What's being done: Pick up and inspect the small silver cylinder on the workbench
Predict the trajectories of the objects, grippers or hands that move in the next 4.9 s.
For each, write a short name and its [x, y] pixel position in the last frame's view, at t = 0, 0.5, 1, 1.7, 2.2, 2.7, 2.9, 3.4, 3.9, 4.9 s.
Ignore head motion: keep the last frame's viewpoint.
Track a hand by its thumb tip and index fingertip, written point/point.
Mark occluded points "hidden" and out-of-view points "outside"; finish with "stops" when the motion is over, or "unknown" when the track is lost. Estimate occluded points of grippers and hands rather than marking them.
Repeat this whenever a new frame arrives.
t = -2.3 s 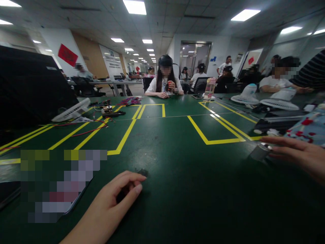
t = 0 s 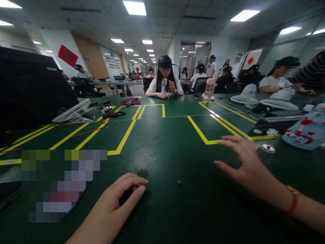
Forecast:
small silver cylindrical motor: [265, 153] [265, 153] [265, 153] [262, 153] [181, 175] [182, 175] [185, 175] [229, 152] [264, 153] [264, 153]
left hand: [142, 187]/[148, 184] [142, 188]/[149, 189] [142, 190]/[148, 191] [141, 191]/[147, 193] [142, 190]/[148, 191] [179, 168]/[185, 172] [175, 171]/[180, 173] [160, 175]/[166, 171] [145, 181]/[149, 182] [143, 185]/[147, 191]
right hand: [219, 165]/[220, 145] [246, 142]/[243, 141] [268, 142]/[270, 147] [264, 153]/[266, 148] [186, 186]/[183, 170] [182, 191]/[178, 167] [186, 187]/[180, 168] [226, 155]/[228, 144] [217, 171]/[214, 150] [269, 143]/[269, 145]

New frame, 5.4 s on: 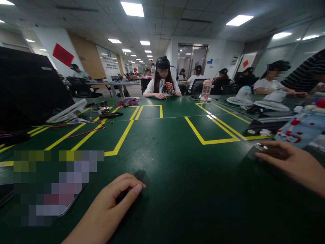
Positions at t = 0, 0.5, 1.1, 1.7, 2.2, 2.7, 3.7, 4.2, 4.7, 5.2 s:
small silver cylindrical motor: [257, 152] [180, 176] [183, 177] [243, 147] [256, 149] [256, 149] [223, 154] [175, 175] [184, 174] [256, 147]
tiny dark metal gear: [175, 183] [175, 183] [175, 183] [175, 183] [175, 183] hidden hidden [176, 172] [175, 177] [175, 183]
left hand: [142, 184]/[146, 191] [144, 184]/[147, 188] [174, 170]/[178, 170] [147, 178]/[150, 176] [140, 179]/[143, 183] [140, 180]/[144, 188] [142, 181]/[146, 189] [165, 176]/[170, 172] [173, 181]/[177, 180] [139, 180]/[149, 174]
right hand: [260, 151]/[262, 146] [188, 189]/[181, 172] [186, 189]/[180, 168] [240, 151]/[242, 139] [195, 181]/[189, 169] [260, 140]/[259, 142] [226, 160]/[226, 148] [177, 189]/[176, 166] [186, 186]/[180, 168] [249, 147]/[254, 138]

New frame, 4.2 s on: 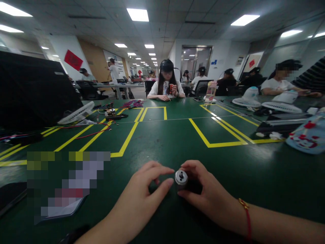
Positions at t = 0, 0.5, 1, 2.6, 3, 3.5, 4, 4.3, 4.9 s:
small silver cylindrical motor: [181, 180] [191, 179] [267, 152] [269, 154] [269, 154] [269, 154] [269, 154] [267, 153] [180, 180]
tiny dark metal gear: [181, 176] [180, 181] [179, 187] stops
left hand: [170, 180]/[176, 176] [178, 185]/[182, 184] [145, 183]/[154, 177] [145, 186]/[154, 190] stops
right hand: [183, 194]/[181, 170] [192, 191]/[185, 172] [258, 151]/[263, 142] unknown

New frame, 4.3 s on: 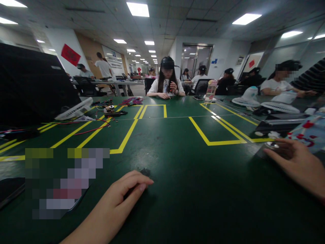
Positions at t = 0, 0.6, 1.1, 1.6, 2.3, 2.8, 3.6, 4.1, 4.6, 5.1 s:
small silver cylindrical motor: [267, 150] [181, 175] [183, 174] [187, 175] [273, 151] [273, 151] [273, 151] [273, 151] [273, 151] [236, 155]
left hand: [144, 184]/[154, 186] [144, 183]/[154, 186] [182, 168]/[188, 168] [175, 184]/[182, 180] [142, 177]/[146, 173] [140, 179]/[145, 176] [141, 180]/[145, 180] [142, 181]/[146, 183] [141, 182]/[146, 184] [144, 182]/[149, 185]
right hand: [266, 150]/[274, 144] [187, 184]/[181, 173] [183, 188]/[180, 163] [188, 190]/[180, 164] [257, 154]/[268, 137] [188, 168]/[189, 171] [277, 143]/[279, 143] [279, 142]/[286, 144] [283, 141]/[285, 145] [238, 160]/[236, 143]

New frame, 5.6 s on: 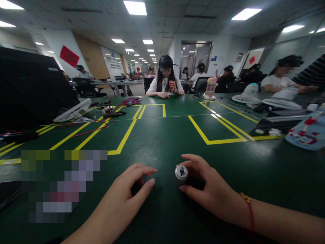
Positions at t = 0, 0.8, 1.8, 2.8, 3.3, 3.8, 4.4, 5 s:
small silver cylindrical motor: [181, 176] [184, 177] [277, 152] [277, 152] [277, 152] [242, 161] [180, 177] [184, 175]
tiny dark metal gear: [182, 170] hidden [177, 185] stops
left hand: [154, 180]/[159, 172] [178, 192]/[179, 185] [144, 183]/[147, 177] [144, 185]/[149, 183] [143, 186]/[149, 185] [145, 186]/[150, 186] [147, 187]/[153, 186] [176, 169]/[179, 170]
right hand: [185, 190]/[181, 156] [185, 189]/[178, 164] [175, 197]/[173, 184] [280, 142]/[287, 143] [281, 144]/[283, 144] unknown

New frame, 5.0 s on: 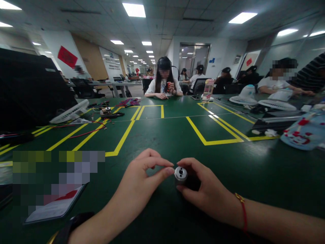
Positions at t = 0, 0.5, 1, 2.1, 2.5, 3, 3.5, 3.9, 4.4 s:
small silver cylindrical motor: [180, 176] [208, 160] hidden [265, 153] [266, 153] [190, 175] [178, 179] [187, 178] [248, 148]
left hand: [173, 170]/[175, 171] [165, 184]/[167, 172] [144, 182]/[150, 184] [144, 185]/[149, 190] [143, 186]/[149, 191] [145, 186]/[150, 191] [176, 176]/[183, 173] [176, 186]/[177, 185] [142, 178]/[148, 177]
right hand: [182, 189]/[178, 166] [206, 166]/[210, 153] [234, 159]/[242, 141] [273, 145]/[277, 146] [267, 153]/[275, 149] [194, 185]/[193, 169] [180, 194]/[180, 163] [189, 189]/[184, 170] [243, 152]/[248, 143]

